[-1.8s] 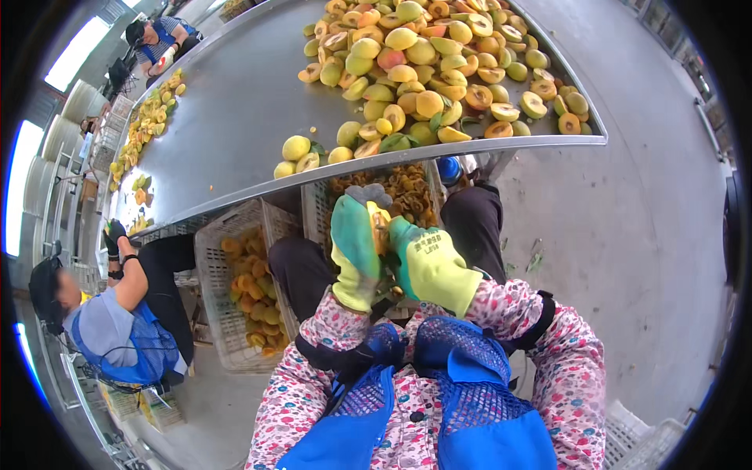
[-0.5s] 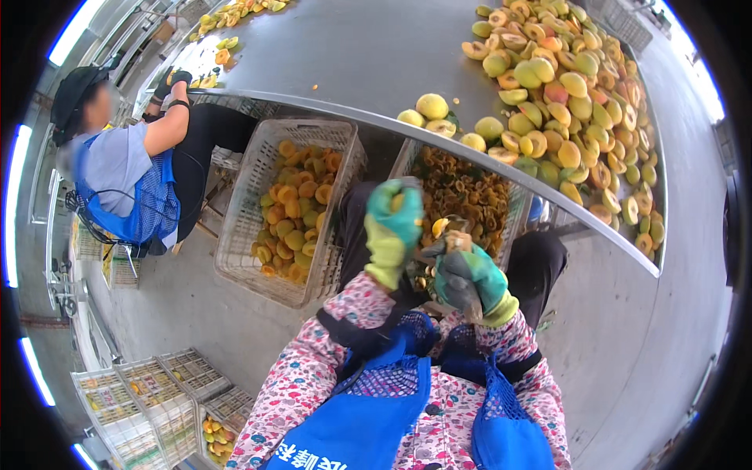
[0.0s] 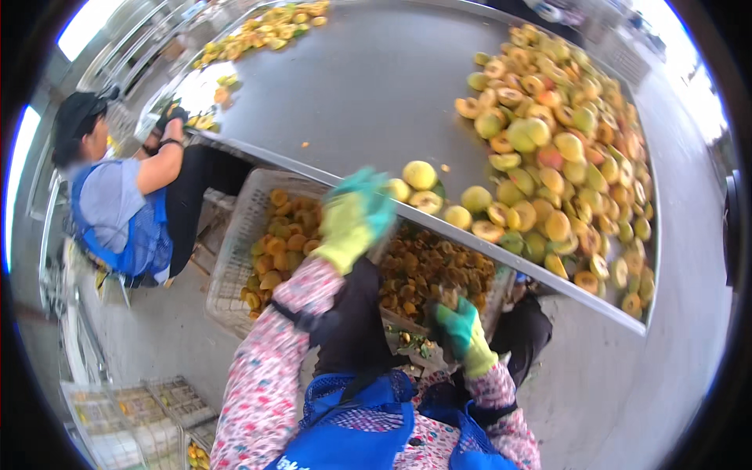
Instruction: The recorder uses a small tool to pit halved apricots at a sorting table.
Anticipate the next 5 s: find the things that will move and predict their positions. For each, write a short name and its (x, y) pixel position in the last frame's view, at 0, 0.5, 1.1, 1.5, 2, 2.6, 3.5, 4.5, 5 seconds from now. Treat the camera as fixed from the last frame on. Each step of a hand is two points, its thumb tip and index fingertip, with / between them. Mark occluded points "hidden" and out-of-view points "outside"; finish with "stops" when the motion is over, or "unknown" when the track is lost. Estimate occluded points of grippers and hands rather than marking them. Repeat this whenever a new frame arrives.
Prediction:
small metal pitting tool: (448, 296) (447, 293) (447, 289) (437, 291) hidden hidden hidden (538, 290) (683, 249)
yellow apricot half: (419, 175) (418, 208) (413, 273) (437, 296) hidden hidden hidden hidden hidden
left hand: (394, 200)/(390, 186) (471, 161)/(465, 158) (391, 236)/(431, 243) (424, 280)/(441, 261) (467, 282)/(477, 265) (521, 331)/(529, 330) (496, 330)/(510, 327) (322, 227)/(313, 207) (540, 159)/(562, 133)
right hand: (443, 308)/(441, 309) (472, 305)/(469, 302) (438, 309)/(452, 295) (427, 322)/(440, 308) (444, 333)/(451, 313) (480, 347)/(488, 330) (465, 340)/(466, 326) (523, 308)/(527, 302) (674, 261)/(670, 245)

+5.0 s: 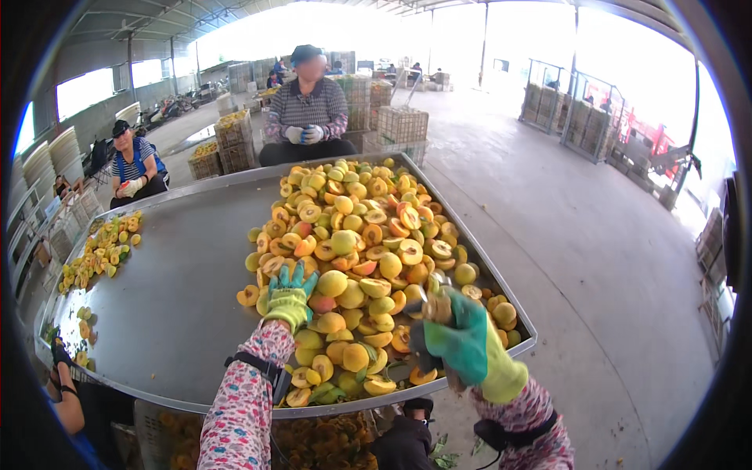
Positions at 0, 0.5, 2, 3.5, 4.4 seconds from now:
small metal pitting tool: (437, 300) (388, 393) (303, 461) (302, 468) outside
yellow apricot half: hidden (265, 348) outside (291, 454) (277, 455)
left hand: (308, 308)/(314, 273) (275, 343)/(271, 324) (249, 454)/(278, 442) (281, 432)/(303, 431) (256, 434)/(263, 424)
right hand: (428, 325)/(420, 311) (384, 411)/(379, 402) outside/(317, 466) outside outside

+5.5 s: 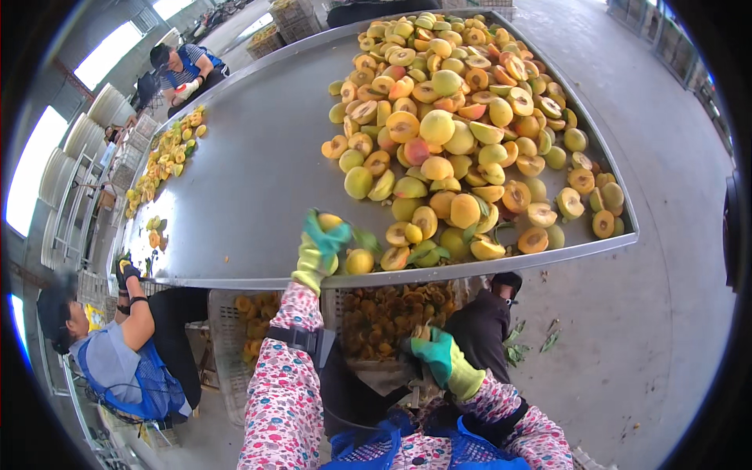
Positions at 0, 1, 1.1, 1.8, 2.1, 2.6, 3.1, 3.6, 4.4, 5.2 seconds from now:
small metal pitting tool: (422, 334) (388, 347) (384, 351) (383, 359) (384, 370) (381, 367) (405, 341) (405, 317) (404, 309) (418, 325)
yellow-green apricot half: (329, 224) (347, 371) (351, 372) (371, 372) (372, 386) (345, 357) hidden hidden hidden hidden
yellow-green apricot half: (358, 182) (358, 182) (358, 182) (358, 182) (358, 182) (358, 182) (358, 182) (353, 217) (391, 315) (414, 317)
left hand: (348, 236)/(331, 215) (322, 336)/(354, 316) (325, 338)/(357, 318) (357, 338)/(380, 326) (381, 338)/(397, 337) (334, 325)/(334, 312) (317, 250)/(305, 228) (343, 209)/(352, 188) (370, 314)/(369, 284) (414, 300)/(427, 297)
right hand: (409, 342)/(409, 348) (396, 368)/(403, 349) (393, 369)/(399, 349) (388, 383)/(390, 356) (397, 400)/(392, 384) (390, 377)/(376, 382) (399, 349)/(400, 355) (404, 338)/(400, 326) (402, 354)/(401, 317) (411, 367)/(411, 351)

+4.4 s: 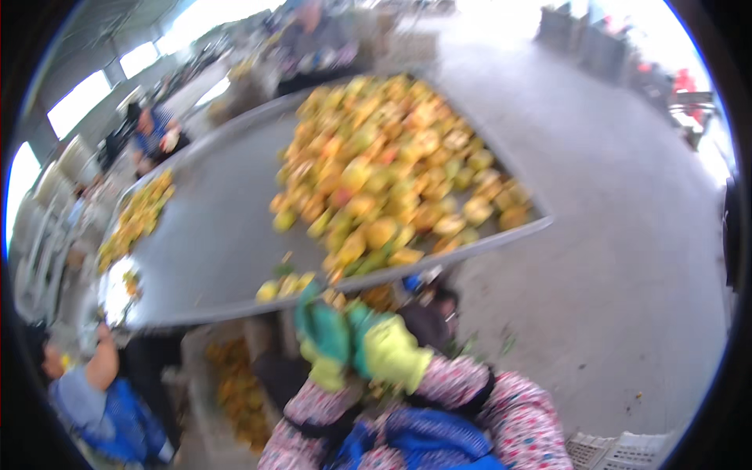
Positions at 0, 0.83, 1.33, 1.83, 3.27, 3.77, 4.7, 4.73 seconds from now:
small metal pitting tool: (349, 308) (361, 316) (348, 323) (349, 340) (330, 319) (334, 340) stops
yellow-green apricot half: (334, 300) (354, 306) (349, 307) (236, 367) hidden hidden hidden hidden
yellow apricot half: (327, 222) (327, 222) (327, 222) (327, 222) (298, 333) (311, 340) (328, 338) (332, 337)
left hand: (319, 303)/(317, 284) (354, 296)/(365, 295) (329, 294)/(338, 288) (226, 345)/(221, 337) (273, 322)/(296, 299) (284, 332)/(302, 313) (315, 336)/(326, 322) (316, 331)/(328, 318)
right hand: (354, 346)/(348, 316) (360, 352)/(360, 341) (343, 339)/(342, 342) (358, 357)/(359, 349) (316, 334)/(317, 324) (339, 358)/(340, 338) (349, 370)/(346, 350) (351, 367)/(348, 348)

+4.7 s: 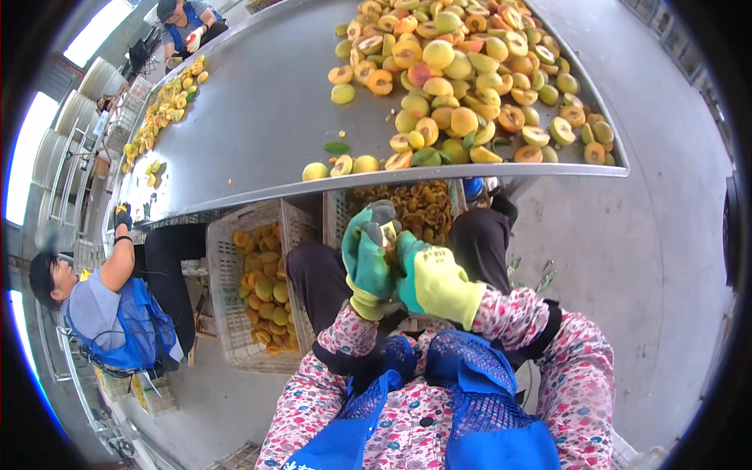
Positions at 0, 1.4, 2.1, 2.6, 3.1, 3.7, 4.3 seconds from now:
small metal pitting tool: (390, 241) (409, 208) (418, 199) (396, 222) (403, 251) (396, 255) (390, 261)
yellow apricot half: (387, 236) (395, 205) (371, 214) (358, 221) (378, 243) (387, 255) (385, 263)
left hand: (367, 226)/(382, 211) (392, 181)/(404, 186) (353, 203)/(364, 176) (338, 214)/(350, 189) (365, 229)/(373, 201) (369, 223)/(395, 217) (377, 234)/(388, 226)
right hand: (399, 275)/(399, 251) (415, 247)/(411, 234) (403, 215)/(397, 205) (389, 250)/(403, 232) (401, 265)/(412, 250) (416, 279)/(414, 261) (403, 292)/(402, 271)

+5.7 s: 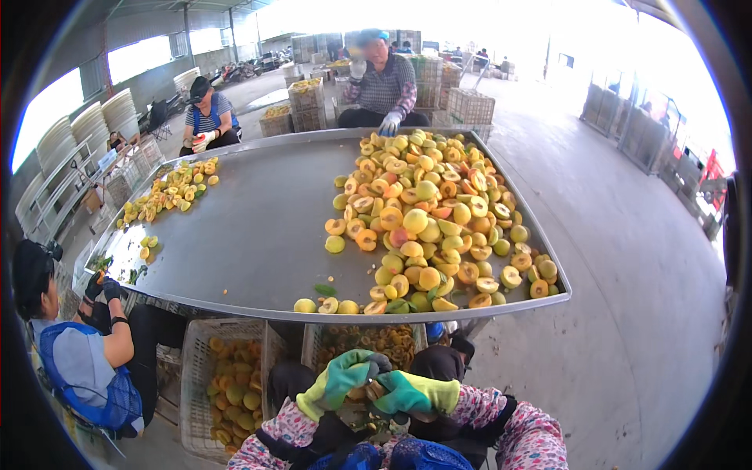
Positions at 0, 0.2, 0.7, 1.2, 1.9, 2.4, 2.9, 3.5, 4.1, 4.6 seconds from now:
small metal pitting tool: (375, 388) (360, 393) (365, 391) (362, 368) (379, 354) (376, 332) (374, 354) (378, 373) (387, 388) (360, 373)
yellow apricot half: (358, 390) (347, 399) (354, 397) (316, 363) hidden hidden hidden hidden hidden hidden
yellow apricot half: (348, 308) (348, 308) (348, 308) (348, 308) (343, 312) (359, 321) (374, 342) (378, 359) (378, 386) (316, 364)
left hand: (370, 371)/(379, 362) (354, 375)/(360, 360) (362, 372)/(371, 362) (296, 349)/(309, 337) (349, 317)/(337, 305) (347, 322)/(350, 299) (358, 331)/(373, 328) (373, 329)/(385, 348) (387, 356)/(396, 369) (302, 347)/(310, 344)
right hand: (376, 410)/(368, 407) (365, 412)/(360, 414) (369, 410)/(367, 413) (368, 383)/(368, 383) (374, 364)/(373, 366) (371, 349)/(379, 339) (381, 373)/(387, 355) (376, 392)/(381, 380) (390, 409)/(388, 411) (365, 380)/(358, 384)

